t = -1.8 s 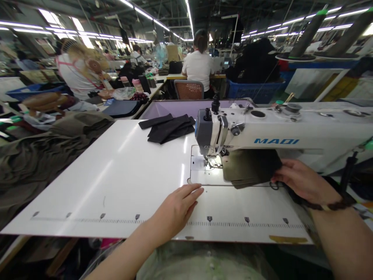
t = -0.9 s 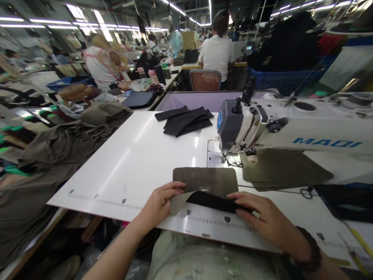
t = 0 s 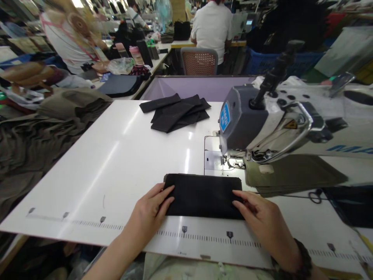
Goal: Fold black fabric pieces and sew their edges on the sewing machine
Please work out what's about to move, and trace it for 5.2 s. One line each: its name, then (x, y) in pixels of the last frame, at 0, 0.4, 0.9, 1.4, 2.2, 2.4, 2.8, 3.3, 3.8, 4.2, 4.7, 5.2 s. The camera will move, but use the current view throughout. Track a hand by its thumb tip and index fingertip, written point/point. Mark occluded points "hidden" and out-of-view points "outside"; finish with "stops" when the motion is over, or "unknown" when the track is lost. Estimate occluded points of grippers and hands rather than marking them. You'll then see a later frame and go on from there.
black fabric piece with olive reverse: (203, 196) (203, 197) (202, 196) (201, 196) (206, 197) (205, 197) (207, 197) (206, 197) (202, 192) (202, 188) (200, 183) (211, 157)
left hand: (171, 197)/(174, 188) (172, 199)/(173, 188) (171, 197)/(173, 187) (171, 195)/(173, 186) (169, 194)/(174, 185) (169, 194)/(174, 185) (169, 193)/(173, 183) (177, 187)/(180, 186) (206, 199)/(197, 180) (197, 195)/(192, 171) (201, 188)/(200, 172) (223, 179)/(222, 167)

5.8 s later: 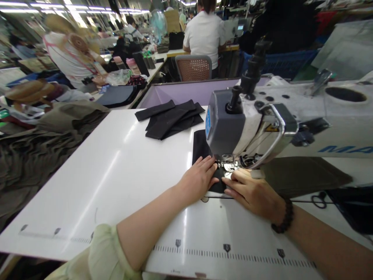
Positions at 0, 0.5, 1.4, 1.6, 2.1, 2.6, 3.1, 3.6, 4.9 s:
black fabric piece with olive reverse: (206, 157) (206, 153) (201, 143) (202, 143) (200, 145) (186, 164) (187, 183) (187, 169) (204, 188)
left hand: (219, 179)/(220, 167) (219, 178)/(219, 168) (217, 174)/(218, 170) (218, 174)/(218, 171) (217, 176)/(217, 168) (223, 194)/(213, 183) (218, 207)/(220, 204) (215, 190)/(220, 182) (178, 173)/(180, 152)
right hand: (227, 189)/(223, 181) (227, 187)/(223, 179) (226, 185)/(222, 175) (226, 185)/(222, 175) (226, 185)/(222, 175) (227, 189)/(223, 180) (227, 207)/(228, 205) (226, 191)/(223, 182) (229, 189)/(225, 186)

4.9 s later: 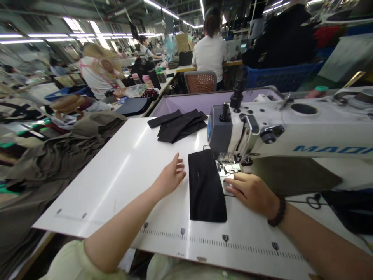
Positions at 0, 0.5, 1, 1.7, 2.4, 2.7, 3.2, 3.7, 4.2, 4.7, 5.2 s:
black fabric piece with olive reverse: (206, 185) (207, 170) (208, 158) (207, 159) (204, 149) (204, 149) (192, 157) (191, 177) (193, 180) (193, 173) (192, 160)
left hand: (184, 170)/(186, 153) (217, 193)/(218, 181) (217, 177)/(219, 169) (218, 184)/(221, 182) (217, 172)/(220, 171) (216, 172)/(219, 172) (219, 180)/(218, 174) (224, 196)/(219, 185) (217, 202)/(222, 197) (217, 193)/(222, 185) (216, 176)/(219, 174)
right hand: (228, 186)/(225, 184) (225, 198)/(223, 194) (225, 186)/(222, 180) (225, 189)/(222, 182) (225, 183)/(223, 176) (226, 183)/(223, 176) (225, 183)/(223, 173) (226, 190)/(223, 184) (226, 202)/(225, 200) (226, 192)/(226, 189) (227, 186)/(224, 176)

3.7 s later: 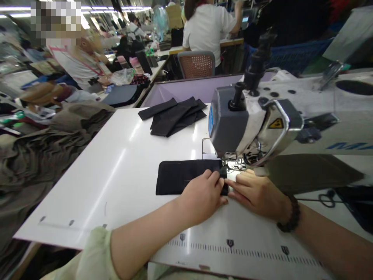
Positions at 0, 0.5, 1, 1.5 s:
black fabric piece with olive reverse: (190, 176) (192, 179) (192, 171) (190, 157)
left hand: (228, 197)/(221, 184) (221, 205)/(225, 197) (219, 193)/(225, 183) (218, 173)/(221, 171)
right hand: (231, 191)/(226, 183) (231, 205)/(229, 201) (230, 193)/(229, 188) (230, 184)/(227, 174)

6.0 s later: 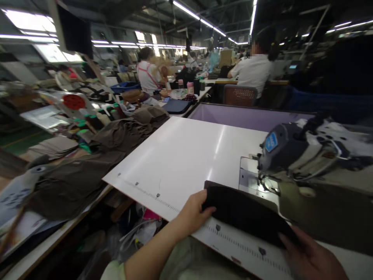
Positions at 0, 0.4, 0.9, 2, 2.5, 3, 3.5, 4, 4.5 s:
black fabric piece with olive reverse: (246, 213) (243, 213) (241, 210) (241, 210) (242, 214) (242, 212) (241, 208) (238, 204) (235, 205)
left hand: (214, 209)/(218, 197) (210, 203)/(216, 194) (212, 197)/(214, 190) (212, 195)/(215, 190) (210, 200)/(213, 191) (211, 196)/(211, 191) (233, 205)/(235, 196) (243, 209)/(240, 200) (210, 195)/(214, 180)

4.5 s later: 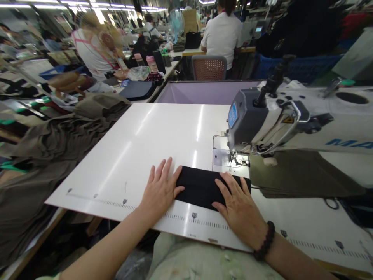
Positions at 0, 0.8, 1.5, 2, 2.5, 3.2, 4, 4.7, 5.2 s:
black fabric piece with olive reverse: (209, 189) (219, 154) (220, 149) (221, 148) (220, 151) (216, 139) (203, 169) (203, 167) (201, 151)
left hand: (184, 185)/(186, 169) (226, 171)/(227, 164) (228, 168)/(229, 158) (227, 167)/(228, 159) (232, 177)/(230, 177) (229, 165)/(230, 163) (233, 190)/(231, 181) (227, 187)/(233, 179) (225, 166)/(230, 164)
right hand: (214, 200)/(215, 181) (237, 185)/(232, 179) (236, 178)/(232, 170) (236, 178)/(233, 170) (238, 180)/(236, 178) (238, 174)/(234, 166) (241, 181)/(236, 178) (239, 184)/(239, 184) (237, 176)/(234, 168)

